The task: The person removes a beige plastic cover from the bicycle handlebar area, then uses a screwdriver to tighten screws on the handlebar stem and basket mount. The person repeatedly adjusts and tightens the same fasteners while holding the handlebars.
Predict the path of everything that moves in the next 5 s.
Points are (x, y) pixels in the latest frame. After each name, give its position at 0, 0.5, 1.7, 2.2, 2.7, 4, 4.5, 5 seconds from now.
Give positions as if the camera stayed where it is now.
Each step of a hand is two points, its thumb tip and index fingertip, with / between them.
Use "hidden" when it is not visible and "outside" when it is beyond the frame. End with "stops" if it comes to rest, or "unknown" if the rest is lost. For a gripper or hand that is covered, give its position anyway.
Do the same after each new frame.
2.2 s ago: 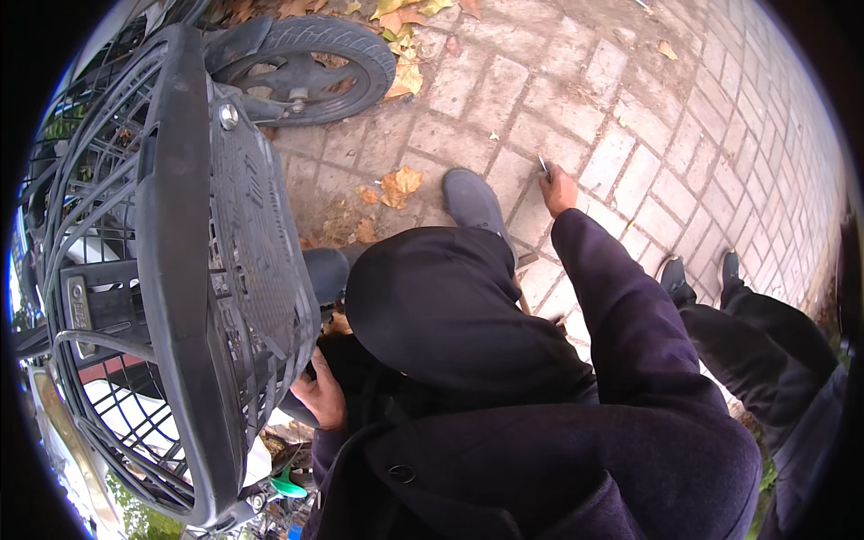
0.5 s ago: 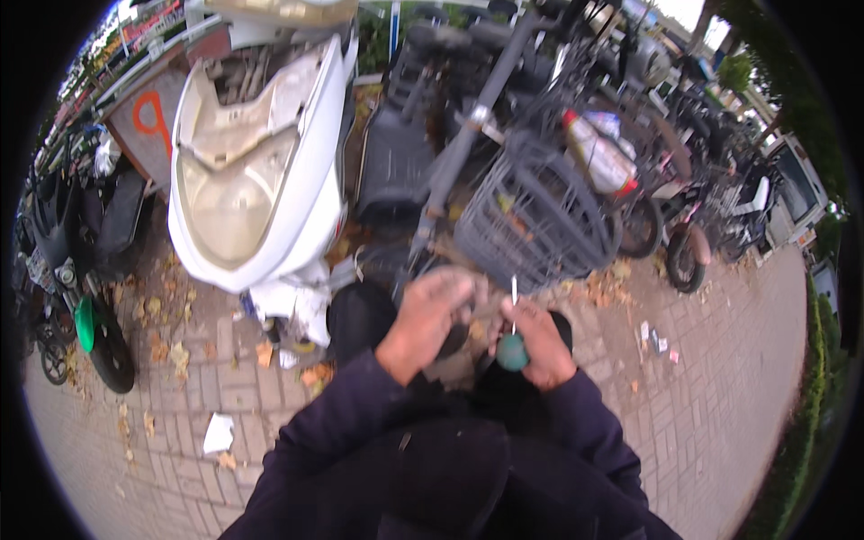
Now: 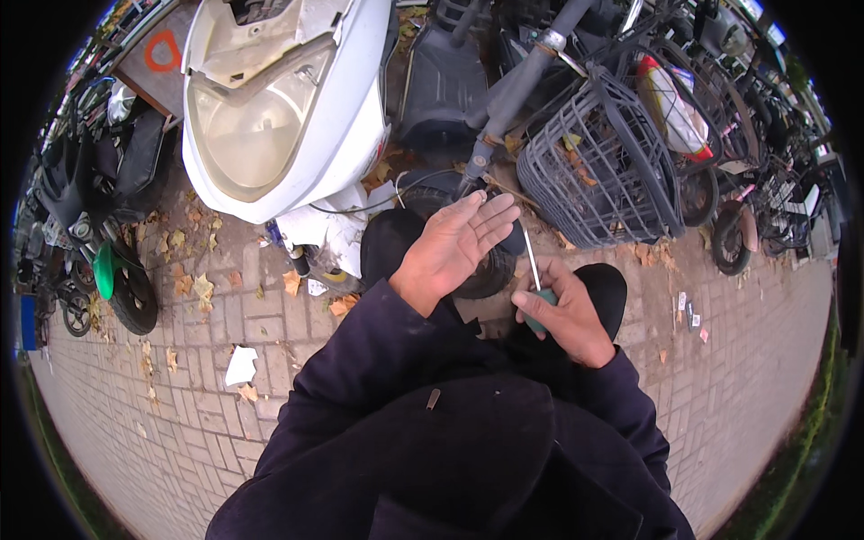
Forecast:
green-handled screwdriver: (539, 293) (541, 280) (541, 273) (611, 89) (624, 27) (623, 8) stops
left hand: (475, 195)/(489, 197) (487, 209)/(504, 214) (499, 202)/(509, 205) outside outside outside stops
right hand: (517, 295)/(516, 266) (523, 291)/(530, 260) (518, 291)/(541, 254) (571, 138)/(616, 31) (615, 58)/(613, 1) (613, 31)/outside stops

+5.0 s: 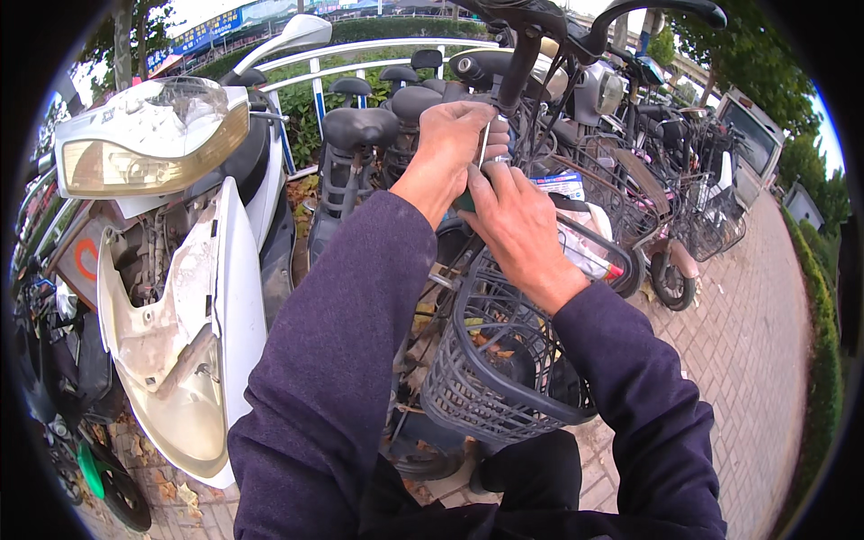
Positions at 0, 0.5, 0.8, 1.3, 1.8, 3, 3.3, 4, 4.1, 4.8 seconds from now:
green-handled screwdriver: (477, 174) (477, 172) (479, 175) (480, 174) (480, 171) (481, 172) (478, 168) (477, 164) (479, 164) (475, 156)
left hand: (489, 107)/(496, 114) (493, 106)/(495, 114) (473, 95)/(472, 97) (472, 85)/(486, 46) (463, 169)/(480, 187) (457, 161)/(480, 165) (482, 164)/(480, 158) (492, 165)/(482, 151) (491, 168)/(477, 150) (480, 150)/(479, 156)
right hand: (472, 218)/(473, 169) (471, 217)/(474, 166) (472, 216)/(478, 163) (468, 210)/(477, 160) (468, 209)/(481, 165) (516, 51)/(504, 48) (509, 48)/(504, 49) (503, 45)/(513, 61) (503, 45)/(515, 65) (505, 43)/(507, 49)

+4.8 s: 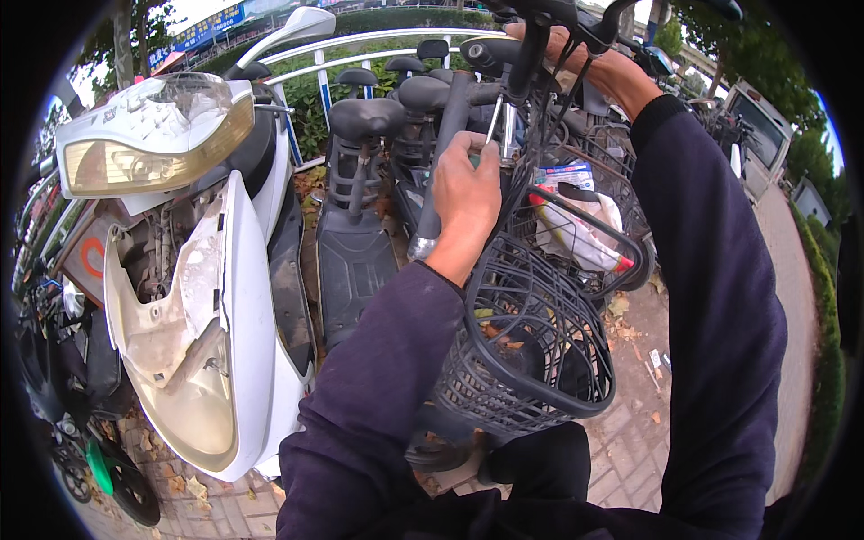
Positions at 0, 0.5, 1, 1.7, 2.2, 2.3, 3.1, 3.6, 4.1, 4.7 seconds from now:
green-handled screwdriver: (485, 146) (493, 156) (490, 153) (493, 146) (494, 154) (491, 155) (487, 163) stops
left hand: (489, 139)/(488, 146) (495, 139)/(507, 151) (493, 133)/(500, 142) (499, 135)/(497, 141) (496, 135)/(495, 139) (496, 134)/(494, 137) (490, 74)/(490, 30) (496, 88)/(522, 34) stops
right hand: (512, 32)/(514, 38) (508, 30)/(505, 34) (508, 36)/(498, 41) (512, 46)/(500, 41) (571, 143)/(565, 140) (542, 186)/(532, 182) (484, 174)/(479, 172) (499, 171)/(484, 168) (509, 177)/(485, 166) (506, 178)/(484, 164)

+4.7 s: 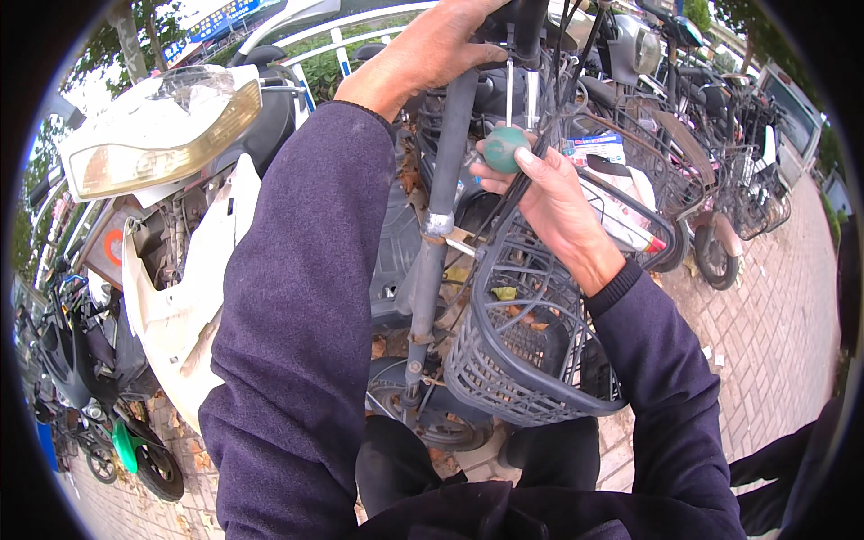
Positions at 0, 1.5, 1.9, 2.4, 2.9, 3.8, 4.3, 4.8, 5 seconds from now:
left hand: (501, 52)/outside (509, 153)/(506, 157) (511, 152)/(482, 149) (526, 156)/(489, 145) (525, 145)/(501, 129) (544, 141)/(511, 131) (533, 137)/(523, 139) (528, 141)/(490, 122) (545, 143)/(505, 134)
right hand: (520, 148)/(497, 133) (527, 149)/(517, 131) (617, 31)/(615, 20) outside/(517, 3) (510, 1)/(505, 3) (521, 8)/outside (523, 5)/(514, 3) (514, 5)/outside (514, 4)/(502, 1)

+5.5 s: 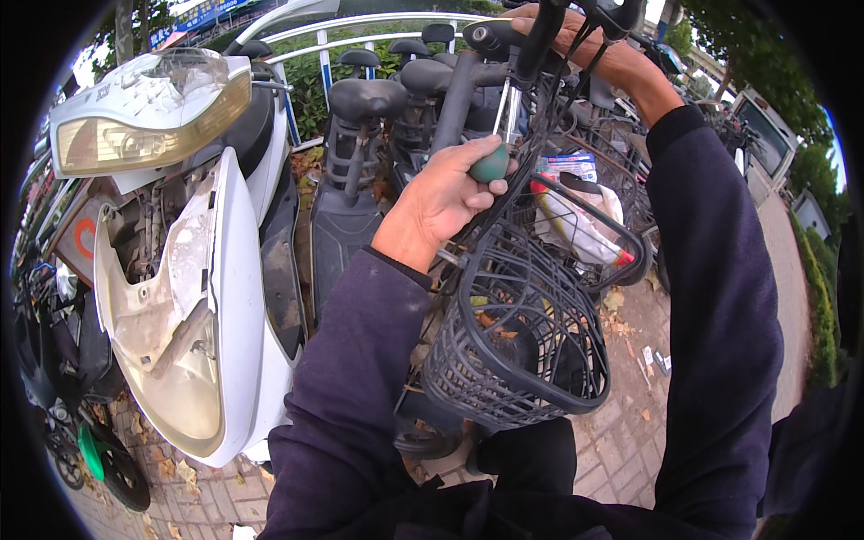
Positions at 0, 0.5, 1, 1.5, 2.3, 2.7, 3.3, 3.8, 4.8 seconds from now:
left hand: (492, 133)/(506, 151) (511, 145)/(473, 137) (501, 141)/(501, 152) (497, 139)/(482, 146) (516, 149)/(476, 138) (504, 139)/(513, 149) (513, 138)/(477, 134) (511, 131)/(517, 148) (506, 136)/(494, 138)

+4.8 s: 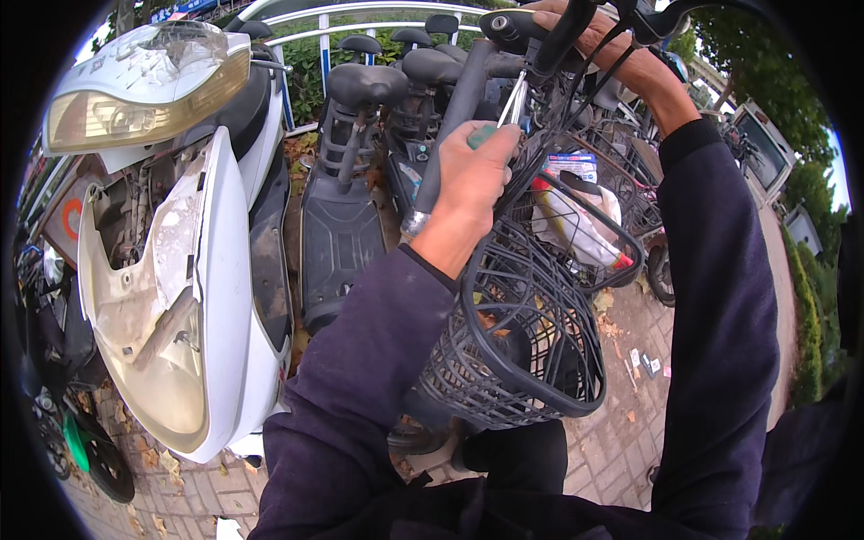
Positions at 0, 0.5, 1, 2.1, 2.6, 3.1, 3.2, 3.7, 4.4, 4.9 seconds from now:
green-handled screwdriver: (493, 130) (509, 137) (497, 126) (498, 130) (500, 136) (499, 130) (500, 130) (501, 130) (507, 134) (498, 131)
left hand: (516, 130)/(502, 131) (506, 120)/(511, 133) (516, 132)/(497, 124) (526, 131)/(490, 133) (491, 117)/(518, 135) (528, 141)/(486, 127) (525, 136)/(490, 128) (520, 135)/(503, 135) (520, 140)/(522, 146) (520, 134)/(497, 128)

